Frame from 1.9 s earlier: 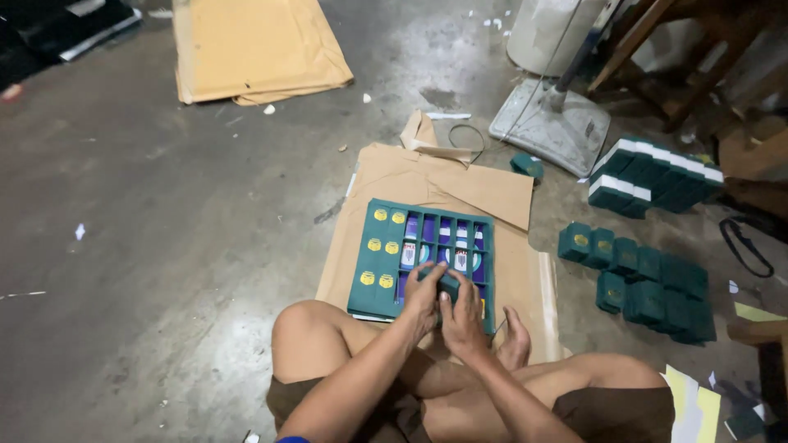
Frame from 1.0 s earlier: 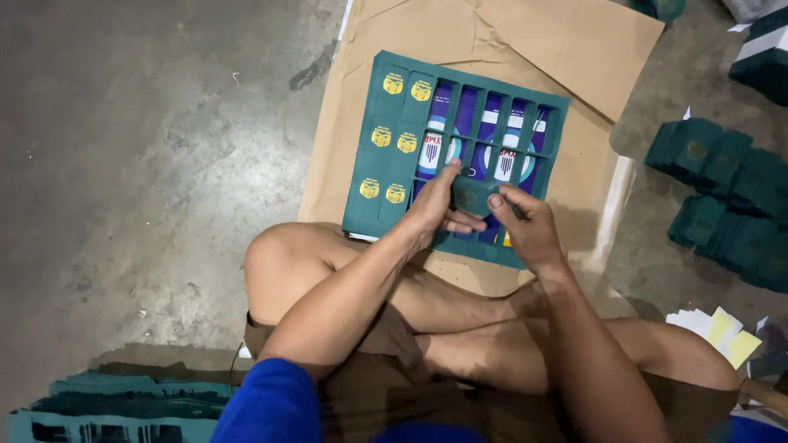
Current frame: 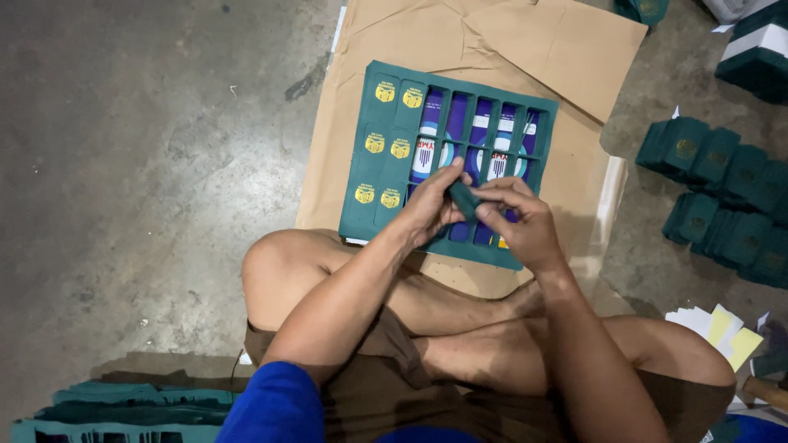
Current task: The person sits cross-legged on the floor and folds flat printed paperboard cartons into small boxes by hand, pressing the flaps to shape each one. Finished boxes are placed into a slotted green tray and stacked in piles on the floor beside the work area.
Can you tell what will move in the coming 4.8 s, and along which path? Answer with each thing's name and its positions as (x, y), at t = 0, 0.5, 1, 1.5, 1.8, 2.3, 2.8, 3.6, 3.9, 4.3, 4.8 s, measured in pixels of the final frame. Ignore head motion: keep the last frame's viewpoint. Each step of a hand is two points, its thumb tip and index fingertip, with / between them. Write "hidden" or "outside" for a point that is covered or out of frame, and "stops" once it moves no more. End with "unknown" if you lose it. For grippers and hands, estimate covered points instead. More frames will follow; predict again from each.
stack of green printed cards: (464, 199) (469, 205) (473, 198) (465, 197) (465, 197) (471, 202) (471, 204) (471, 198) (475, 197) (477, 193) (480, 188)
left hand: (458, 160)/(471, 183) (469, 176)/(476, 177) (457, 164)/(465, 175) (451, 171)/(461, 184) (444, 169)/(455, 180) (460, 175)/(473, 190) (461, 178)/(476, 187) (454, 173)/(465, 182) (458, 175)/(471, 184) (458, 173)/(469, 179) (459, 169)/(473, 171)
right hand: (486, 207)/(480, 192) (497, 195)/(473, 197) (478, 203)/(484, 183) (487, 201)/(483, 190) (490, 199)/(483, 194) (513, 194)/(500, 196) (514, 196)/(510, 200) (504, 196)/(498, 191) (511, 191)/(502, 192) (513, 187)/(507, 184) (511, 197)/(507, 166)

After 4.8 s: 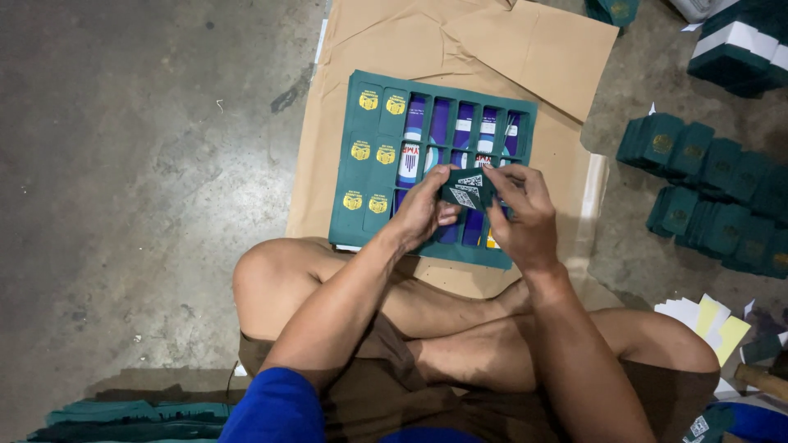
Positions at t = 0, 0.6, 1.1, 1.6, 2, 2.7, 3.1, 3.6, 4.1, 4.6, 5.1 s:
stack of green printed cards: (465, 190) (464, 184) (460, 185) (444, 185) (438, 186) (435, 189) (440, 191) (449, 188) stops
green card with QR code: hidden hidden (497, 171) (597, 205) (634, 304) hidden hidden hidden hidden hidden hidden
left hand: (445, 173)/(459, 174) (439, 167)/(451, 169) (436, 169)/(450, 170) (421, 173)/(435, 177) (428, 173)/(447, 181) (421, 174)/(436, 184) (420, 165)/(436, 174) (425, 157)/(442, 171) (429, 158)/(444, 171) (425, 158)/(441, 175) (429, 157)/(449, 163)
right hand: (495, 197)/(489, 167) (488, 201)/(488, 170) (502, 188)/(520, 169) (603, 222)/(604, 214) (662, 319)/(653, 312) (755, 394)/(784, 394) (728, 167)/(741, 155) (639, 33)/(647, 3) (633, 22)/(628, 1) (677, 0)/outside (474, 197)/(465, 175)

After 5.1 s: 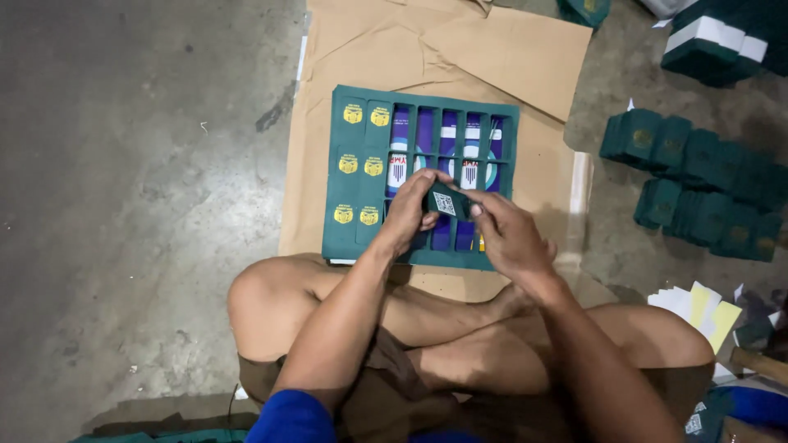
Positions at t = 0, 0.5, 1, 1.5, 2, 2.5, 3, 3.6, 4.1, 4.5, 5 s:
stack of green printed cards: (448, 202) (448, 203) (437, 204) (450, 205) (450, 211) (447, 215) (443, 218) (446, 216) (459, 225) (472, 207) (492, 226)
left hand: (427, 174)/(447, 178) (436, 178)/(431, 173) (427, 170)/(438, 181) (430, 180)/(442, 210) (435, 183)/(445, 212) (435, 183)/(453, 202) (435, 186)/(455, 195) (431, 185)/(449, 195) (464, 191)/(467, 197) (502, 251)/(490, 169) (501, 277)/(516, 198)
right hand: (473, 209)/(463, 189) (446, 209)/(452, 193) (445, 220)/(441, 197) (479, 197)/(470, 203) (485, 192)/(473, 199) (487, 193)/(473, 201) (487, 192)/(470, 199) (483, 194)/(463, 202) (462, 234)/(471, 230) (476, 220)/(486, 219) (491, 237)/(504, 230)

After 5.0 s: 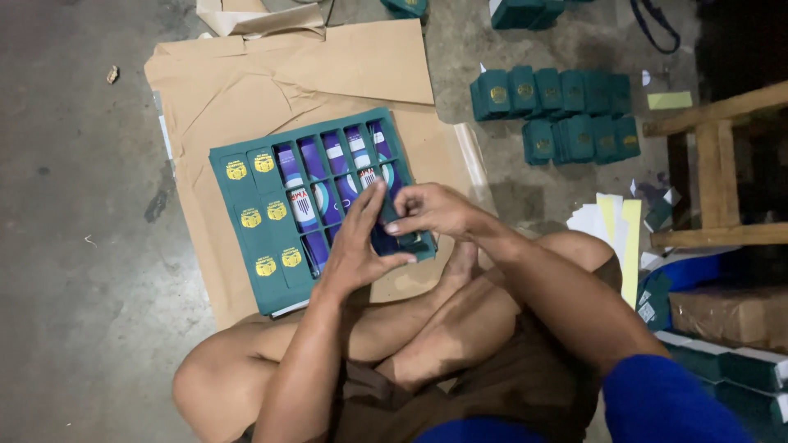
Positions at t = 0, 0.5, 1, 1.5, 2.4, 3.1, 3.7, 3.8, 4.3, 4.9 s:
stack of green printed cards: (394, 219) (559, 126) (545, 130) stops
left hand: (412, 261)/(388, 187) (390, 237)/(371, 186) (391, 232)/(380, 190) (392, 230)/(383, 190) (381, 224)/(374, 198) (262, 217)/(263, 218) (197, 189)/(194, 185) (196, 185)/(194, 181) (208, 178)/(209, 176) (213, 175)/(190, 175)
right hand: (393, 229)/(403, 219) (546, 138)/(570, 134) (536, 142)/(553, 130) (538, 146)/(556, 126) (522, 156)/(540, 131) (396, 242)/(391, 224) (290, 180)/(284, 158) (269, 170)/(267, 149) (260, 166)/(258, 160) (268, 159)/(272, 161)

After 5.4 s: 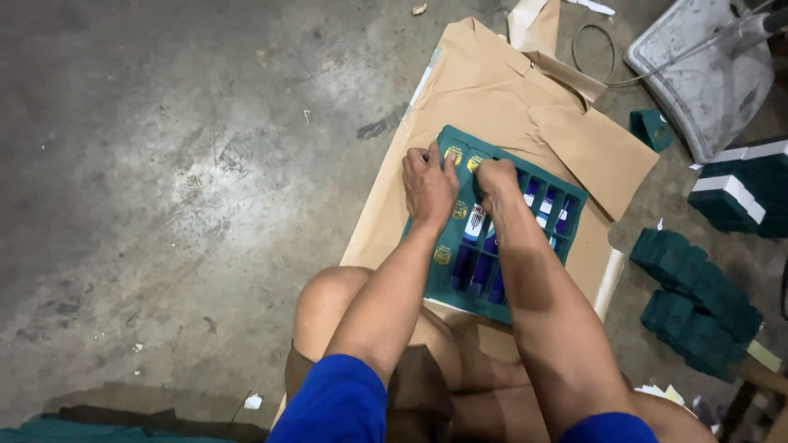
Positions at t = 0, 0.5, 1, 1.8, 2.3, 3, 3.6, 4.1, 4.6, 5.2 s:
stack of green printed cards: (474, 169) (475, 172) (473, 175) (465, 175) (457, 164) (460, 168) (465, 165) (465, 164) (461, 171) (466, 160)
left hand: (453, 158)/(436, 142) (455, 158)/(438, 143) (454, 160)/(438, 142) (448, 148)/(423, 134) (469, 107)/(452, 126) (463, 113)/(452, 116) (469, 168)/(452, 148) (472, 163)/(453, 146) (464, 167)/(454, 149) (465, 151)/(455, 134)
right hand: (479, 166)/(474, 169) (487, 151)/(476, 153) (490, 153)/(479, 153) (479, 155)/(470, 161) (471, 151)/(463, 168) (475, 149)/(470, 155) (482, 148)/(466, 148) (480, 150)/(473, 157) (480, 149)/(460, 150) (467, 168)/(485, 146)

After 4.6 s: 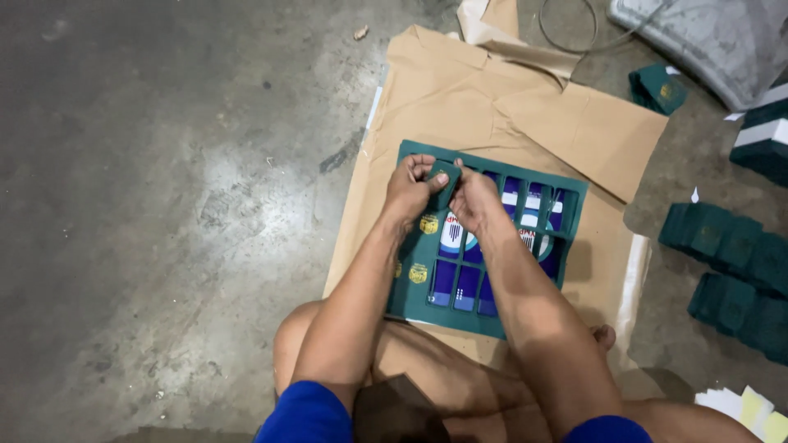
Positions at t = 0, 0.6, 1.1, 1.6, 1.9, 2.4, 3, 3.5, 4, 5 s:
stack of green printed cards: (443, 181) (444, 170) (495, 174) (492, 267) (503, 327) (535, 320) (532, 306) (500, 298) (501, 299) (514, 302)
slotted green die-cut sheet tray: (477, 237) (482, 228) (477, 227) (487, 267) stops
left hand: (445, 176)/(434, 159) (444, 160)/(435, 144) (442, 144)/(448, 141) (517, 282)/(473, 233) (488, 289)/(482, 271) (518, 283)/(532, 290) (506, 315)/(484, 264) (506, 282)/(502, 261) (489, 265)/(492, 272) (495, 278)/(492, 315)
right hand: (458, 155)/(438, 160) (440, 181)/(457, 152) (490, 182)/(491, 179) (504, 286)/(523, 268) (510, 353)/(534, 323) (541, 345)/(581, 311) (529, 310)/(561, 267) (524, 316)/(533, 278) (516, 307)/(523, 302) (539, 300)/(527, 300)

